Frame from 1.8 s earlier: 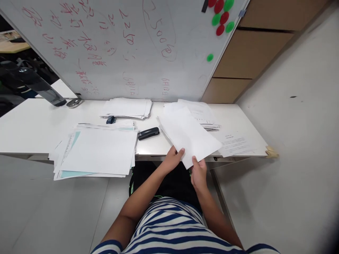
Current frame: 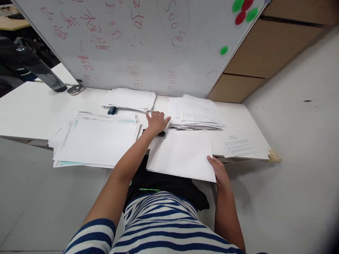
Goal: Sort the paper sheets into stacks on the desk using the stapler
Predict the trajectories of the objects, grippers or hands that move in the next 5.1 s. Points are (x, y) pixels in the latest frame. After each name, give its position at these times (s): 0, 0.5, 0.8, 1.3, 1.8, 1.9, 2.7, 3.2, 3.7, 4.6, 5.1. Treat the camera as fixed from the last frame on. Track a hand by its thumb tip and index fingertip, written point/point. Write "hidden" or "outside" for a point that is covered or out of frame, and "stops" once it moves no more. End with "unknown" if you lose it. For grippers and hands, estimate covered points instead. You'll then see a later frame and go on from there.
black stapler: (155, 132) (155, 132) (154, 132) (154, 133) (156, 133) (156, 133) (157, 133) (163, 136) (169, 138) stops
large blank white sheets: (182, 155) (184, 155) (186, 157) (184, 154) (184, 153) (184, 152) (222, 144) (109, 141) (104, 137) stops
small sheets printed with text: (200, 107) (200, 107) (200, 107) (200, 107) (200, 107) (200, 107) (200, 107) (200, 107) (200, 107) (199, 107) (194, 103)
left hand: (169, 117)/(165, 117) (169, 119)/(165, 119) (170, 120)/(166, 124) (170, 121)/(165, 128) (164, 112)/(162, 120) (162, 112)/(161, 120) (160, 135)/(155, 130) unknown
right hand: (208, 156)/(205, 156) (207, 145)/(205, 144) (206, 145)/(205, 146) (205, 145)/(204, 146) (204, 144)/(203, 145) (205, 144)/(203, 145) (253, 148)/(254, 146) (147, 132)/(146, 130) (126, 132)/(132, 121) (190, 112)/(195, 108) (200, 112)/(200, 107)

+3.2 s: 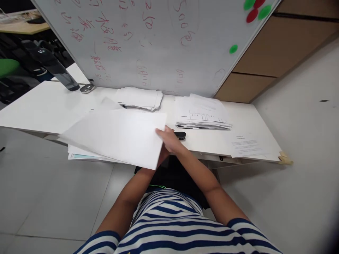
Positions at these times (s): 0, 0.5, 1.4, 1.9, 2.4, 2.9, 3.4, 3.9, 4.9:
black stapler: (170, 133) (175, 136) (176, 135) (177, 135) (177, 134) (175, 133) (174, 133) (172, 133) (176, 132)
small sheets printed with text: (207, 106) (207, 106) (206, 106) (202, 102) (199, 103) (200, 98) (212, 121) (206, 129) (211, 150)
right hand: (155, 128)/(154, 127) (135, 129)/(140, 118) (197, 111)/(202, 107) (207, 110)/(207, 106) (207, 111)/(205, 108) (207, 108)/(204, 113) (230, 129)/(223, 125) (214, 138)/(217, 134) (224, 163)/(225, 159)

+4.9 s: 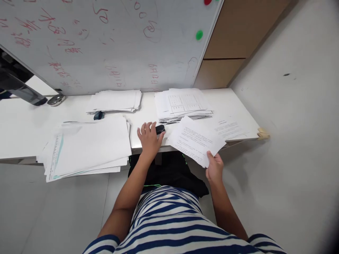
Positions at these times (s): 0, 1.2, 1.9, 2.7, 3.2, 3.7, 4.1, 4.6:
black stapler: (156, 131) (151, 137) (154, 136) (158, 135) (159, 135) (158, 139) (155, 137) (157, 136)
small sheets printed with text: (195, 140) (179, 147) (180, 144) (192, 145) (203, 146) (168, 123) (120, 100) (117, 99)
left hand: (163, 132)/(156, 124) (174, 123)/(168, 131) (175, 125)/(171, 130) (158, 132)/(156, 133) stops
right hand: (208, 151)/(209, 147) (196, 145)/(194, 143) (195, 141)/(193, 140) (213, 141)/(211, 139) (224, 145)/(223, 143) (191, 122)/(189, 119) (133, 96)/(140, 93) (175, 111)/(175, 101)

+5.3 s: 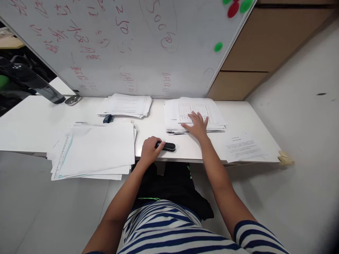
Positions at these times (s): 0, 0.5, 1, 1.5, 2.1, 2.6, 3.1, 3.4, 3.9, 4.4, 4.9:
black stapler: (165, 146) (165, 146) (164, 147) (159, 143) (153, 147) (153, 147) (153, 147) (153, 147) (153, 147) (153, 147) (160, 144)
small sheets with printed table: (195, 111) (190, 112) (188, 110) (185, 114) (199, 148) (201, 144) (186, 141) (189, 142) (178, 133) (197, 147) (196, 158)
left hand: (164, 142)/(162, 143) (164, 142)/(162, 143) (164, 142)/(162, 143) (159, 139)/(157, 139) (174, 148)/(171, 150) (174, 143)/(171, 145) (177, 146)/(175, 140) (176, 146)/(178, 143) (173, 144)/(173, 139) (173, 148)/(168, 141) (163, 144)/(159, 138)
right hand: (182, 123)/(187, 115) (192, 119)/(188, 116) (195, 118)/(193, 116) (196, 126)/(194, 125) (214, 158)/(218, 174) (215, 150)/(209, 152) (194, 148)/(197, 140) (192, 148)/(193, 142) (188, 152)/(205, 141) (204, 162)/(218, 156) (211, 164)/(212, 160)

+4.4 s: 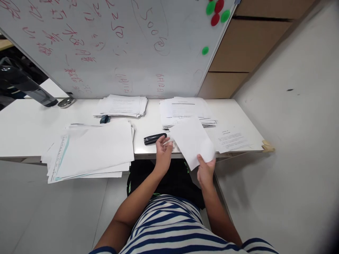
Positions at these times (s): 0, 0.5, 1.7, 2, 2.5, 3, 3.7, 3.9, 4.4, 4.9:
small sheets with printed table: (192, 141) (191, 152) (180, 156) (180, 157) (179, 158) (179, 156) (192, 153) (193, 150) (173, 131) (120, 106)
left hand: (170, 142)/(165, 136) (160, 141)/(156, 136) (164, 128)/(163, 131) (164, 128)/(163, 131) (165, 128)/(164, 133) (165, 125)/(164, 133) (162, 139)/(158, 136) stops
right hand: (199, 154)/(211, 148) (205, 156)/(206, 152) (197, 152)/(194, 151) (195, 152)/(192, 151) (193, 152)/(189, 152) (193, 156)/(191, 155) (208, 152)/(208, 151) (211, 152)/(210, 152) (188, 142)/(187, 137) (136, 102)/(144, 92)

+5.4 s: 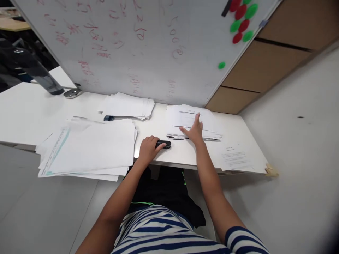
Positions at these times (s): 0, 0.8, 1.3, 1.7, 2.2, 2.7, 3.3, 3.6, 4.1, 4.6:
black stapler: (162, 144) (163, 143) (162, 144) (163, 143) (163, 144) (156, 141) (151, 145) stops
small sheets with black line: (192, 117) (192, 116) (190, 117) (190, 116) (186, 117) (190, 119) (186, 144) (186, 143) (180, 138) (177, 146)
left hand: (165, 144)/(160, 141) (165, 143)/(160, 141) (165, 143)/(161, 141) (165, 143)/(160, 141) (165, 143)/(160, 141) (160, 139)/(155, 136) (164, 147)/(161, 150) (164, 143)/(161, 138) (168, 139)/(165, 135) (172, 150)/(170, 146)
right hand: (181, 126)/(199, 111) (187, 124)/(190, 117) (185, 127)/(190, 118) (187, 125)/(187, 120) (191, 122)/(189, 125) (201, 128)/(198, 127) (204, 147)/(197, 144) (205, 147)/(200, 143) (186, 146)/(191, 138) (182, 149)/(185, 144)

